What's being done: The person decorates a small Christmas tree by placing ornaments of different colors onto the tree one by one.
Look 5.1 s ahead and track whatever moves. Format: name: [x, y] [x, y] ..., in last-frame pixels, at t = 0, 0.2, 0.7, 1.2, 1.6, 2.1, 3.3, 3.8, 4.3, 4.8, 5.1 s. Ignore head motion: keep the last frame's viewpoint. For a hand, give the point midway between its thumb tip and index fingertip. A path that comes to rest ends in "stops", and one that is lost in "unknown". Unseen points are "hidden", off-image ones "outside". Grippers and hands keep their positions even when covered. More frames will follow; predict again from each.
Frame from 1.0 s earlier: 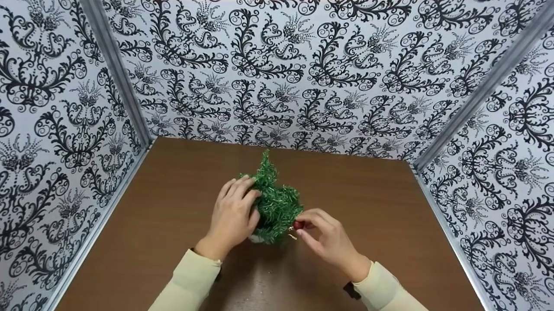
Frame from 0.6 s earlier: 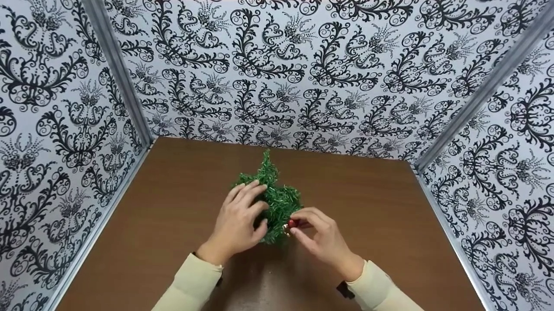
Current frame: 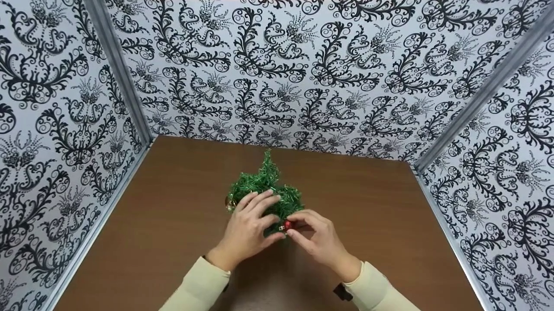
small red ball ornament: [287, 225] [289, 225] [293, 224] [290, 234] hidden hidden [279, 242] [279, 243] [282, 238] stops
right hand: [290, 228] [290, 229] [294, 228] [291, 237] [285, 235] [283, 234] [285, 237] [287, 240] [290, 233] stops

